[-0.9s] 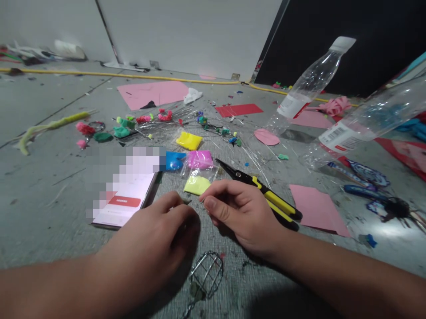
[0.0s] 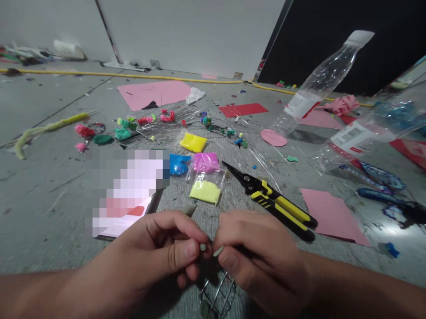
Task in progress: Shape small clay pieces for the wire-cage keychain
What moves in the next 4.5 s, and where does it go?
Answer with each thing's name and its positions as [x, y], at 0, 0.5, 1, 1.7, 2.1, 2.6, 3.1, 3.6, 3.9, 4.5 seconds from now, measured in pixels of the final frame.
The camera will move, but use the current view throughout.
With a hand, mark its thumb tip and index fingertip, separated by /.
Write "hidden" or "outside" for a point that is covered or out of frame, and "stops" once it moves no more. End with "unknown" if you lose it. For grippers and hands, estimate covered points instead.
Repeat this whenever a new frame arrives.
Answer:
small green clay rosebud: [203, 247] [201, 242] [198, 255] [200, 259] [202, 262] [203, 254] [204, 258] [204, 252] [203, 254] hidden
small green clay petal: [218, 252] [217, 251] [214, 262] [208, 262] hidden hidden hidden hidden hidden hidden
left hand: [200, 240]/[199, 241] [203, 244]/[205, 239] [202, 272]/[194, 251] [207, 283]/[193, 256] [208, 288]/[194, 258] [208, 273]/[198, 254] [208, 274]/[203, 261] [204, 260]/[203, 253] [202, 275]/[203, 252] [219, 317]/outside
right hand: [214, 262]/[221, 276] [213, 260]/[217, 276] [210, 275]/[221, 285] [205, 276]/[220, 291] [205, 273]/[220, 291] [206, 266]/[226, 290] [203, 271]/[230, 290] [201, 278]/[223, 284] [197, 273]/[218, 278] [196, 221]/[187, 204]

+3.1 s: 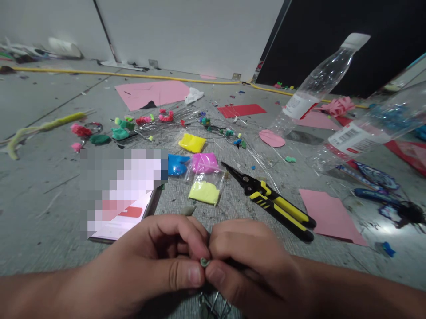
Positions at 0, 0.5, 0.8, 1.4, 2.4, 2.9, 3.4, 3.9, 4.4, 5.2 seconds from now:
grey-green clay lump: [188, 212] [188, 212] [188, 212] [188, 212] [202, 207] [191, 234] [199, 232] [195, 227] hidden hidden
small green clay petal: hidden hidden hidden hidden hidden hidden hidden [213, 236] [212, 243] [202, 249]
left hand: [208, 278]/[202, 264] [204, 263]/[202, 256] [202, 279]/[203, 255] outside [188, 252]/[201, 260] [190, 237]/[198, 233] [196, 233]/[205, 247] [195, 227]/[204, 243] [198, 223]/[188, 251] [199, 241]/[205, 262]
right hand: [203, 275]/[230, 293] [201, 282]/[223, 288] [197, 277]/[218, 281] [195, 222]/[185, 205] [203, 210]/[200, 207] [208, 239]/[190, 237] [213, 221]/[210, 232] [199, 247]/[208, 241] [201, 262]/[208, 253] [206, 258]/[186, 252]

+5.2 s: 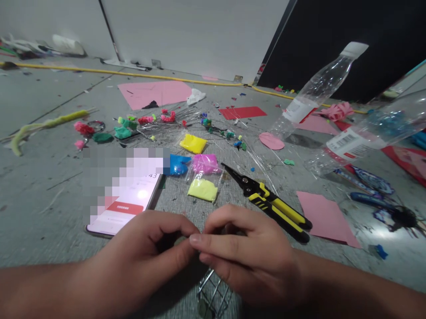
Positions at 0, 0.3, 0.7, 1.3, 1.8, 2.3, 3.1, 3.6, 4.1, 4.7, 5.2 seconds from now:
small green clay rosebud: hidden hidden hidden hidden hidden [205, 246] [199, 253] [201, 254] [201, 251] [204, 253] [205, 251]
small green clay petal: [203, 247] [200, 249] [205, 241] [213, 228] [219, 217] [232, 210] [214, 252] [209, 251] [206, 247] hidden hidden
left hand: [200, 239]/[205, 260] [196, 239]/[196, 264] [196, 258]/[198, 278] [182, 247]/[208, 212] [196, 245]/[206, 257] [199, 250]/[212, 252] [196, 254]/[209, 259] [199, 251]/[207, 259] [199, 249]/[205, 259] [201, 250]/[213, 258] [205, 255]/[222, 248]
right hand: [206, 255]/[188, 249] [198, 252]/[190, 243] [197, 274]/[195, 243] [208, 225]/[213, 224] [208, 223]/[214, 222] [226, 205]/[214, 226] [211, 252]/[226, 286] [201, 254]/[227, 283] [198, 248]/[223, 280] [197, 256]/[219, 275] [197, 254]/[215, 277]

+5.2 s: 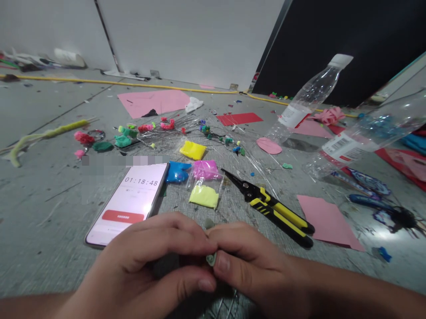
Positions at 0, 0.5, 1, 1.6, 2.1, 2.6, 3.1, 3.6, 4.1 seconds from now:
grey-green clay lump: [210, 224] [210, 224] [210, 224] [211, 225] [202, 232] hidden hidden hidden [201, 221]
small green clay rosebud: [210, 260] [211, 262] [210, 276] [208, 263] [207, 256] stops
left hand: [210, 264]/[228, 257] [208, 257]/[223, 259] [214, 281]/[220, 279] [173, 260]/[211, 254] [196, 247]/[207, 234] [204, 241]/[209, 255] [199, 229]/[212, 231] [198, 232]/[216, 226] [216, 251]/[210, 269]
right hand: [203, 264]/[221, 287] [205, 286]/[220, 288] [204, 295]/[211, 296] [211, 225]/[216, 232] [208, 235]/[199, 234] [218, 246]/[203, 249] [210, 219]/[209, 222] [213, 215]/[207, 217] [206, 259]/[213, 257]

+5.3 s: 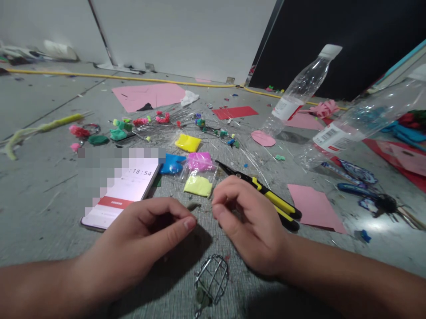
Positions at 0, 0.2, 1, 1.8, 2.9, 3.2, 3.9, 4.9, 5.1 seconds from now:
left hand: [201, 220]/[193, 238] [199, 214]/[188, 230] [204, 215]/[191, 230] [187, 192]/[189, 203] [197, 213]/[206, 220] [193, 204]/[198, 210] [198, 218]/[197, 236] [202, 242]/[188, 250] [201, 253]/[183, 257]
right hand: [216, 205]/[214, 212] [202, 203]/[198, 210] [199, 223]/[187, 215] [195, 200]/[194, 208] [202, 213]/[194, 213] [209, 206]/[195, 201] [200, 221]/[204, 227] [189, 247]/[185, 242] [187, 252]/[189, 250]

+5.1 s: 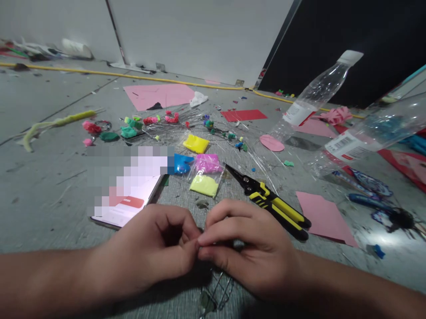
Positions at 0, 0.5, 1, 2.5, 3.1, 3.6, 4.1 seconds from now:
small green clay rosebud: [204, 240] [204, 240] hidden [205, 225] [205, 231] stops
left hand: [210, 256]/[191, 258] [206, 230]/[199, 244] [191, 241]/[202, 245] [201, 229]/[208, 231] [198, 235]/[206, 237] [201, 232]/[206, 234] [203, 235]/[202, 233]
right hand: [197, 254]/[199, 252] [216, 241]/[207, 235] [214, 213]/[214, 223] [211, 230]/[201, 226] [212, 235]/[207, 235] [212, 232]/[208, 229] [210, 232]/[204, 232]

